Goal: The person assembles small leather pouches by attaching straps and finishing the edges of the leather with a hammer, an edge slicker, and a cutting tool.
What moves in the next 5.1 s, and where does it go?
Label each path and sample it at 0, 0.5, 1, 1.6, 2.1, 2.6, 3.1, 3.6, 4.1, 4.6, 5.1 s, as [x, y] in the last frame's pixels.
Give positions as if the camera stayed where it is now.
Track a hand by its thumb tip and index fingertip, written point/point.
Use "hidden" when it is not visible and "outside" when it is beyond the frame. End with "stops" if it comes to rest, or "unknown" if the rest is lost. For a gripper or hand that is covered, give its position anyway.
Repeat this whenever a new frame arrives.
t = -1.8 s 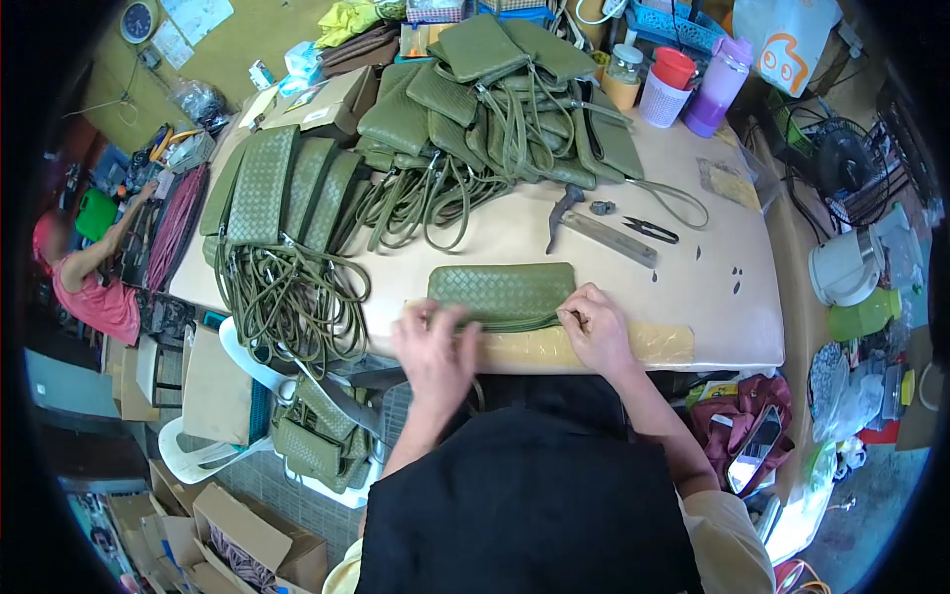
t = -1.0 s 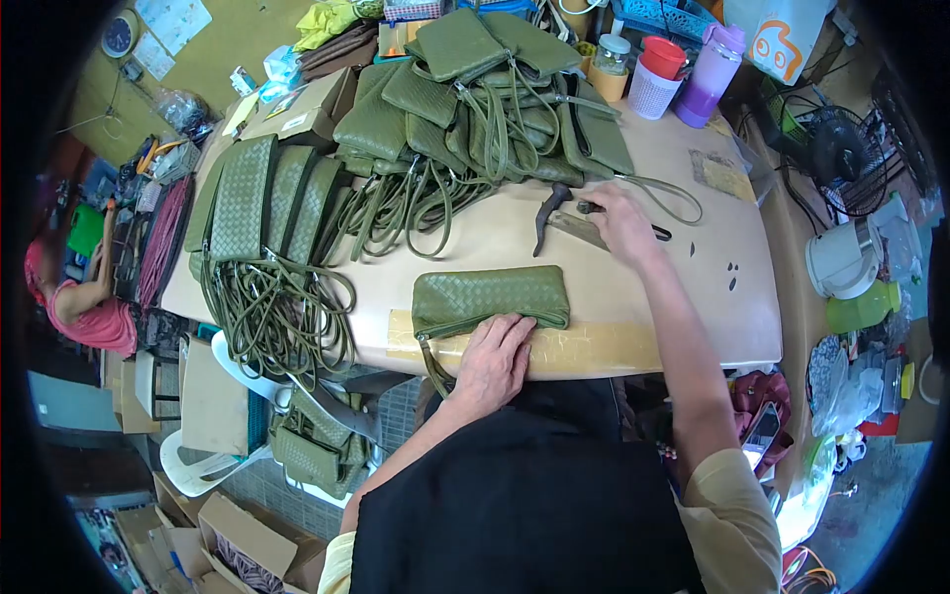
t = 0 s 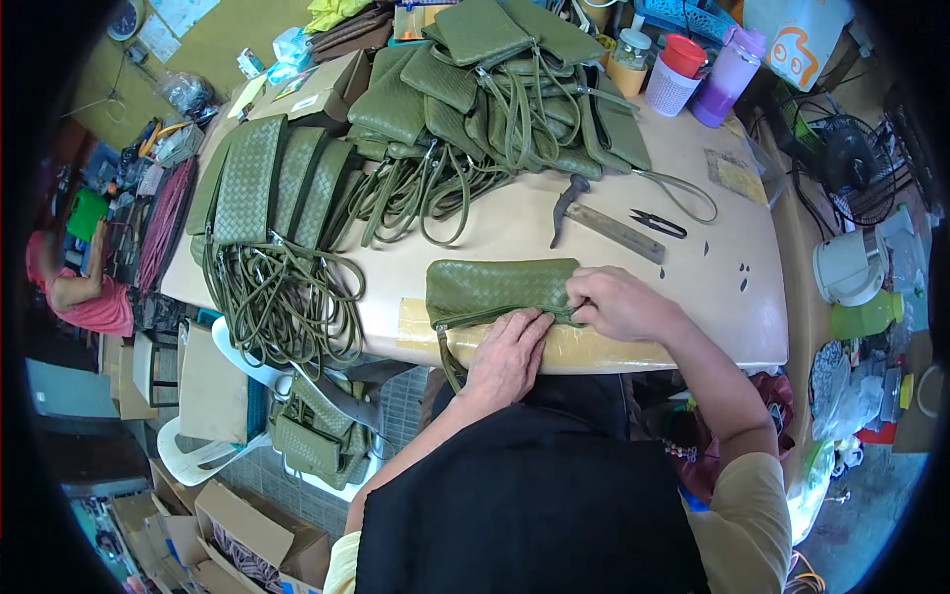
green woven leather pouch with strap: [502, 290] [504, 289] [503, 290] [501, 289] [504, 291] [491, 290] [497, 291] [497, 296] [514, 290] [519, 287] [483, 296]
small grey edge slicker: [579, 306] [584, 295] [583, 308] [542, 306] hidden hidden hidden hidden hidden hidden [465, 269]
left hand: [540, 346]/[550, 318] [541, 345]/[551, 315] [538, 350]/[549, 319] [531, 358]/[527, 316] [524, 361]/[519, 316] [503, 355]/[494, 318] [459, 321]/[447, 314] [464, 328]/[451, 306] [460, 336]/[440, 309] [463, 333]/[438, 297] [444, 320]/[421, 284]
right hand: [575, 319]/[578, 307] [601, 306]/[602, 296] [584, 327]/[587, 314] [556, 311]/[564, 299] [563, 300]/[567, 287] [523, 310]/[526, 299] [527, 308]/[530, 299] [503, 295]/[505, 282] [453, 312]/[454, 299] [450, 307]/[449, 294] [469, 275]/[470, 263]

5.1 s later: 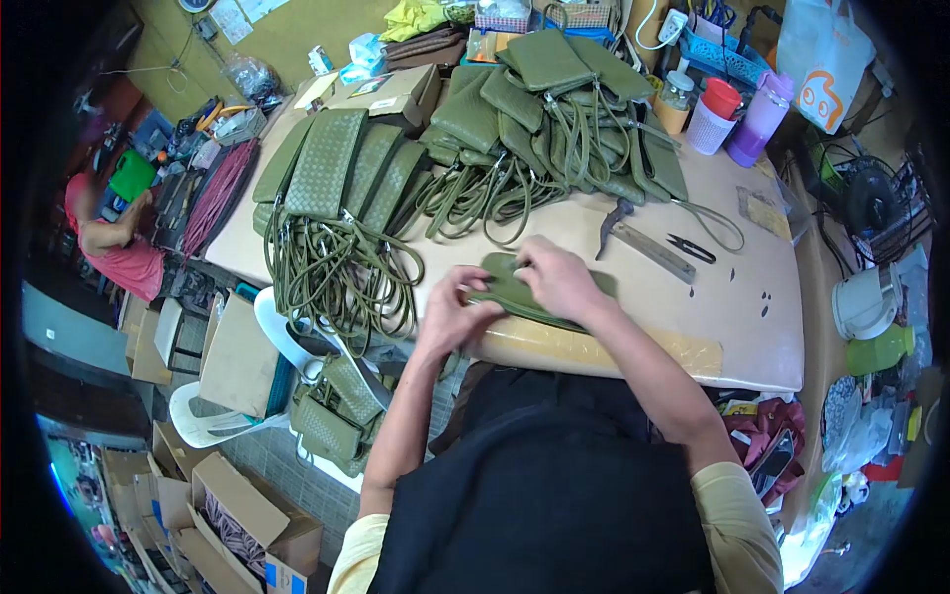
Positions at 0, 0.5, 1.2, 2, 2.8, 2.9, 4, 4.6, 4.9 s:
green woven leather pouch with strap: [534, 293] [526, 316] [558, 288] [559, 283] [555, 290] [562, 287] [557, 296] [567, 301] [568, 310]
small grey edge slicker: [522, 266] [677, 230] [647, 269] [624, 296] [595, 277] [541, 304] [604, 301] [671, 211] [671, 211]
left hand: [497, 309]/[480, 276] [583, 358]/[608, 336] [549, 325]/[547, 311] [513, 302]/[510, 291] [509, 301]/[505, 293] [507, 302]/[503, 292] [507, 317]/[511, 305] [529, 295]/[518, 257] [498, 291]/[502, 285]
right hand: [524, 272]/[526, 261] [678, 238]/[682, 219] [630, 332]/[619, 318] [601, 314]/[610, 299] [590, 284]/[589, 280] [546, 306]/[543, 294] [607, 304]/[600, 297] [621, 282]/[633, 280] [637, 278]/[633, 281]

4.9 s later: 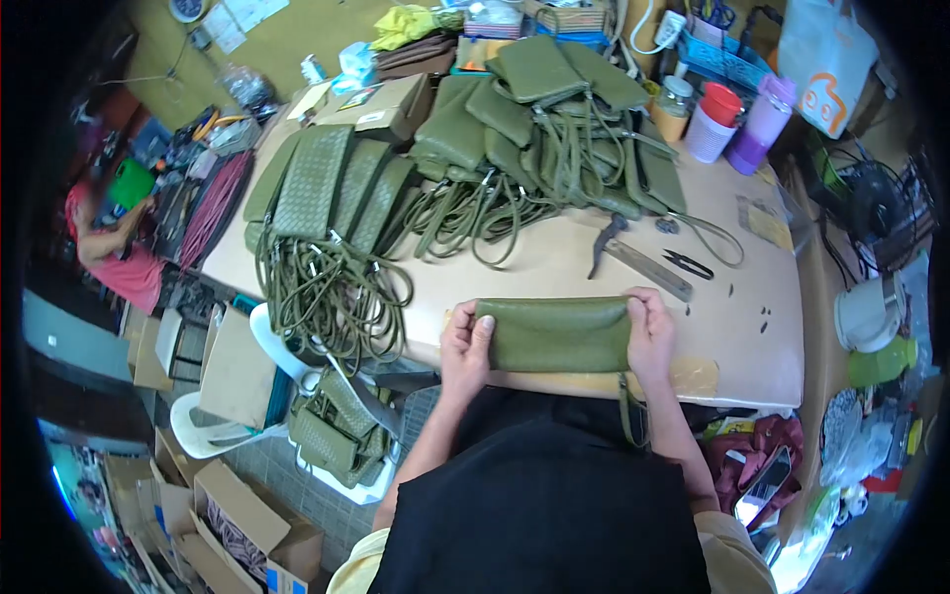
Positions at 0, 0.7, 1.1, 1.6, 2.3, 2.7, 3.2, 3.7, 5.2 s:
green woven leather pouch with strap: [557, 334] [563, 367] [566, 350] [561, 351] [565, 350] [568, 349] [554, 333] [389, 273] [289, 176]
hammer with wooden handle: [638, 263] [638, 263] [635, 258] [555, 288] [599, 311] [695, 331] [656, 268] stops
black thread snips: [689, 263] [689, 263] [689, 263] [689, 263] [689, 263] [689, 263] [689, 263] [689, 263] [706, 244]
left hand: [485, 315]/[490, 308] [495, 319]/[494, 331] [519, 302]/[514, 293] [545, 361]/[539, 330] [543, 358]/[540, 326] [540, 361]/[531, 336] [548, 402]/[554, 372] [344, 326]/[341, 312] [503, 33]/[499, 32]
right hand: [629, 300]/[625, 303] [637, 335]/[637, 341] [637, 273]/[650, 257] [562, 304]/[568, 283] [598, 330]/[605, 310] [679, 344]/[687, 315] [579, 367]/[583, 332] [532, 369]/[531, 315] [705, 244]/[708, 245]

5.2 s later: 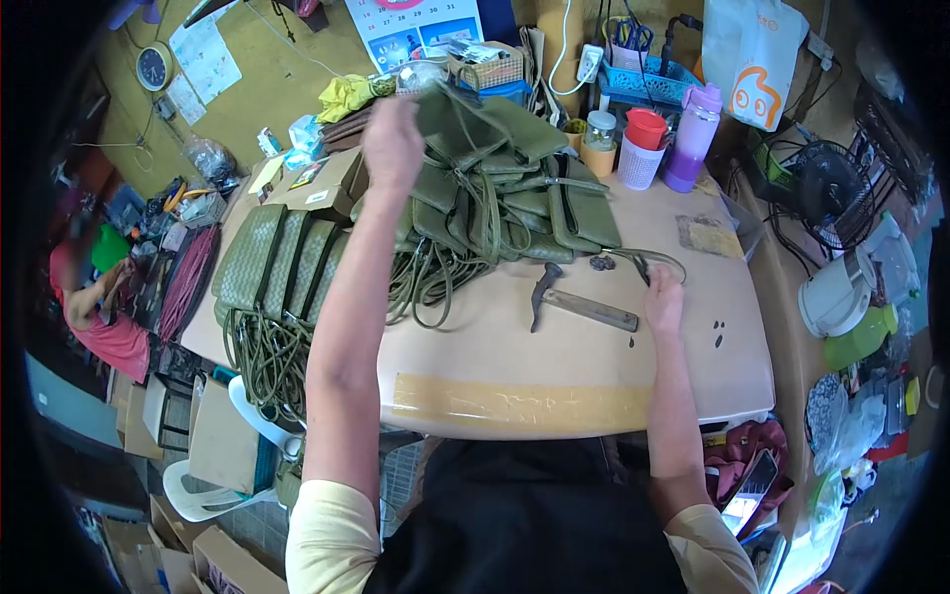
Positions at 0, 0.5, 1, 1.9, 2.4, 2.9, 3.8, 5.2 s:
black thread snips: [644, 272] [613, 296] [552, 341] [530, 329] [509, 345] [522, 338] [546, 371] [531, 378]
green woven leather pouch with strap: [450, 122] [497, 419] [490, 419] [487, 368] [492, 371] [498, 367] [481, 415] [477, 415]
left hand: [411, 109]/[408, 107] [470, 348]/[477, 341] [466, 354]/[473, 324] [456, 332]/[450, 331] [454, 333]/[449, 328] [460, 344]/[456, 347] [479, 383]/[475, 363] [500, 373]/[489, 378]
right hand: [644, 272]/[648, 272] [545, 331]/[540, 328] [506, 349]/[500, 337] [483, 339]/[482, 325] [501, 362]/[511, 327] [503, 359]/[517, 329] [543, 372]/[540, 362] [523, 385]/[532, 373]

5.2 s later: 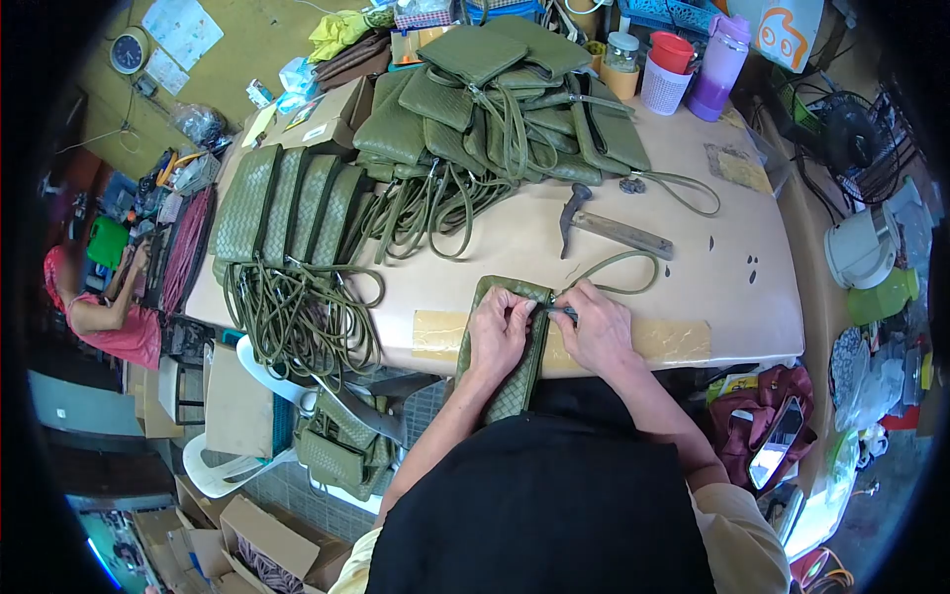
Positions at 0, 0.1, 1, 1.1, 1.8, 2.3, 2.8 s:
black thread snips: [564, 310] [570, 306] [583, 294] [581, 296] [578, 286] [569, 283] [562, 301]
green woven leather pouch with strap: [505, 353] [505, 353] [527, 347] stops
left hand: [529, 305]/[517, 311] [538, 318]/[520, 306] [503, 322]/[484, 294] [522, 322]/[497, 283] [486, 300]/[481, 284] [501, 295]/[492, 290] [516, 327]/[482, 277]
right hand: [555, 318]/[564, 304] [559, 313]/[568, 301] [561, 300]/[562, 284] [560, 303]/[559, 288] [554, 292]/[556, 286] [545, 289]/[553, 284] [526, 301]/[544, 276]

